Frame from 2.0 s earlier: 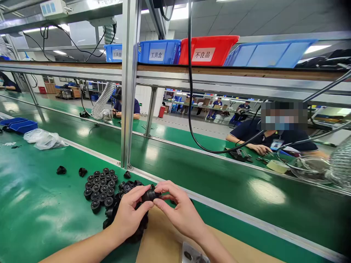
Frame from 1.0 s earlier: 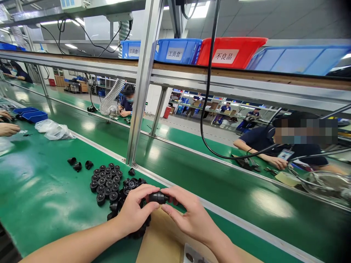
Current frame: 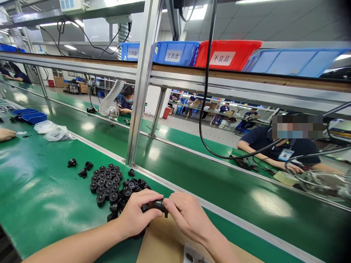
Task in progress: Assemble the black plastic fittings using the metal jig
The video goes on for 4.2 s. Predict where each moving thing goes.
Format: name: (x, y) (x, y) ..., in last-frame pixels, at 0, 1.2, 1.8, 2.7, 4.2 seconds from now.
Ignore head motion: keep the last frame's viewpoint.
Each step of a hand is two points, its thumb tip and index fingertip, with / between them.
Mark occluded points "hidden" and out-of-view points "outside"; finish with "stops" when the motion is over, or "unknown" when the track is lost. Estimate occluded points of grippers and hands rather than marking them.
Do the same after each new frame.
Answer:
black flanged plastic housing: (163, 207) (171, 194) (194, 208) stops
round black plastic insert: (156, 205) (170, 192) hidden hidden hidden
black flanged plastic housing: hidden hidden (158, 194) (171, 178) (158, 191)
round black plastic insert: hidden hidden hidden (121, 172) (151, 191)
left hand: (160, 212)/(166, 199) (119, 173)/(117, 174) (116, 180)/(118, 176) (120, 177)/(121, 173) (155, 197)/(156, 184)
right hand: (165, 200)/(173, 218) (171, 192)/(172, 191) (156, 197)/(157, 194) (169, 178)/(167, 172) (161, 194)/(155, 186)

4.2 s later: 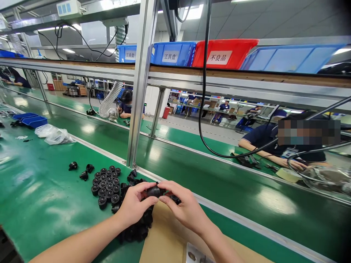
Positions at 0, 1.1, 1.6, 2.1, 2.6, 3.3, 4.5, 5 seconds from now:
black flanged plastic housing: (160, 192) (160, 195) (161, 196) (159, 196) (159, 189) (190, 203) hidden hidden
left hand: (157, 198)/(158, 185) (154, 200)/(156, 184) (156, 200)/(158, 187) (156, 198)/(156, 184) (151, 195)/(156, 179) (118, 174)/(117, 171) (153, 192)/(153, 183) (153, 193)/(154, 182)
right hand: (162, 196)/(156, 187) (163, 200)/(158, 194) (162, 203)/(158, 196) (163, 201)/(158, 191) (159, 189)/(159, 190) (162, 194)/(147, 184) (158, 187)/(157, 182) (167, 181)/(163, 182)

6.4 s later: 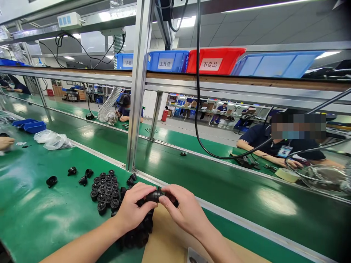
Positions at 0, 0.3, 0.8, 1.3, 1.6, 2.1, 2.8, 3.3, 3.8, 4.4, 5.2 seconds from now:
black flanged plastic housing: (159, 194) (158, 196) (159, 198) (157, 193) (160, 193) (169, 197) (182, 204) hidden hidden hidden hidden
black flanged plastic housing: hidden hidden hidden hidden hidden hidden (154, 209) (165, 186) (158, 193) (158, 193) (160, 195)
round black plastic insert: hidden hidden hidden hidden hidden hidden (123, 170) (152, 195) stops
left hand: (155, 202)/(158, 189) (154, 200)/(157, 186) (153, 201)/(157, 188) (151, 198)/(153, 179) (139, 183)/(142, 172) (117, 173)/(113, 174) (126, 170)/(128, 163) (155, 202)/(154, 190) (155, 200)/(157, 186) (154, 198)/(158, 186) (154, 200)/(158, 190)
right hand: (160, 198)/(161, 196) (163, 193)/(173, 211) (158, 200)/(159, 203) (158, 195)/(157, 195) (159, 196)/(160, 193) (161, 201)/(156, 193) (157, 215)/(153, 208) (168, 190)/(163, 182) (161, 199)/(158, 188) (162, 200)/(156, 193) (167, 203)/(157, 189)

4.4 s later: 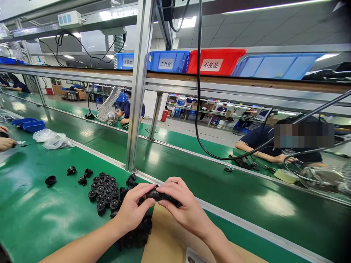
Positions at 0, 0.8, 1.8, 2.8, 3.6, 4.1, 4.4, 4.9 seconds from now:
black flanged plastic housing: hidden hidden hidden hidden (153, 209) (161, 200) (166, 187) (160, 191)
round black plastic insert: hidden hidden hidden hidden hidden (142, 188) (145, 190) (152, 192)
left hand: (154, 198)/(158, 186) (154, 201)/(158, 190) (151, 196)/(153, 178) (114, 191)/(117, 191) (118, 195)/(117, 193) (143, 189)/(148, 184) (150, 192)/(150, 178) (156, 199)/(157, 185)
right hand: (162, 200)/(157, 193) (167, 203)/(158, 189) (163, 197)/(158, 188) (153, 203)/(146, 197) (152, 208)/(152, 210) (158, 204)/(154, 197) (171, 188)/(164, 180) (163, 196)/(157, 187)

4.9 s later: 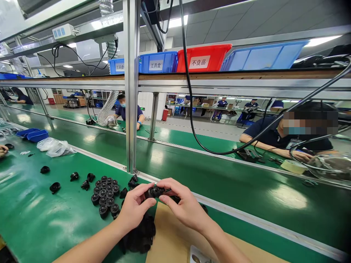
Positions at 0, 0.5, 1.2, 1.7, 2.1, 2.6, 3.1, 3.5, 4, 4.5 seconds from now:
round black plastic insert: (152, 192) (151, 192) (152, 195) (152, 194) (152, 190) (158, 195) (159, 193) stops
black flanged plastic housing: hidden hidden hidden hidden hidden hidden hidden (149, 220) (158, 217) (167, 223)
left hand: (156, 199)/(157, 185) (155, 197)/(157, 184) (154, 200)/(157, 190) (152, 199)/(157, 188) (153, 198)/(152, 180) (119, 181)/(128, 181) (113, 188)/(116, 187) (114, 193)/(115, 187) (116, 191)/(117, 186) (152, 199)/(150, 188)
right hand: (162, 196)/(156, 187) (162, 198)/(156, 191) (160, 198)/(157, 196) (164, 202)/(155, 191) (159, 194)/(160, 198) (160, 199)/(164, 196) (158, 200)/(157, 193) (158, 222)/(145, 221) (161, 222)/(156, 214) (171, 239)/(166, 221)

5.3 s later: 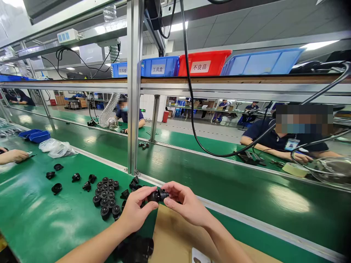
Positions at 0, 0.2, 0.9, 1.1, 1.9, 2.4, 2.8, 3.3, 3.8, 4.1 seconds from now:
round black plastic insert: hidden hidden hidden hidden hidden hidden hidden hidden (125, 189) (132, 187)
left hand: (157, 203)/(159, 189) (155, 201)/(158, 187) (155, 201)/(158, 188) (155, 202)/(159, 188) (157, 207)/(161, 192) (154, 199)/(152, 180) (151, 196)/(153, 179) (116, 181)/(121, 177) (124, 195)/(127, 198) (136, 189)/(138, 194)
right hand: (164, 199)/(162, 192) (161, 200)/(158, 193) (162, 200)/(157, 192) (163, 201)/(158, 193) (163, 195)/(170, 211) (161, 199)/(156, 193) (160, 194)/(157, 189) (166, 201)/(162, 200) (156, 213)/(147, 207) (151, 195)/(147, 191)

